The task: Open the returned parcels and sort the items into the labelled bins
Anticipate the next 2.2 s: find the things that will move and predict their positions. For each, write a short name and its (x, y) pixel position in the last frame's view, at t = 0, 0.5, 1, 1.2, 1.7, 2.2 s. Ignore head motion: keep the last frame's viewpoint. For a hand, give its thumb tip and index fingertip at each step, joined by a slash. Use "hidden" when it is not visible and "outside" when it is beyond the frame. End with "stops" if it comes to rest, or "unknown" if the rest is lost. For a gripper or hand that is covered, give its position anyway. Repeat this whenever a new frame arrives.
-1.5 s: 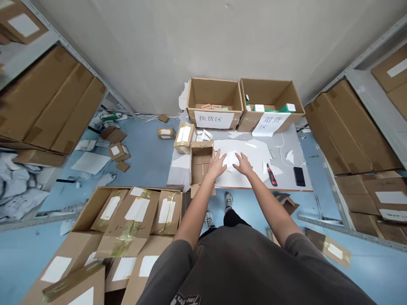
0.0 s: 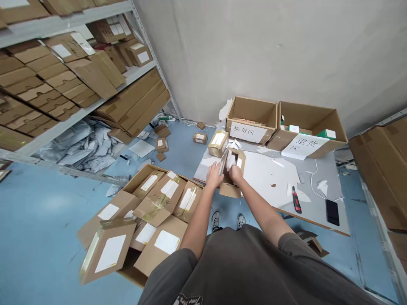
small cardboard box with white label: (231, 169) (229, 166) (233, 168) (255, 164) (399, 263) outside
left hand: (224, 174)/(221, 161) (223, 178)/(220, 161) (223, 181)/(226, 169) (240, 179)/(246, 167) (357, 263)/(382, 253) outside

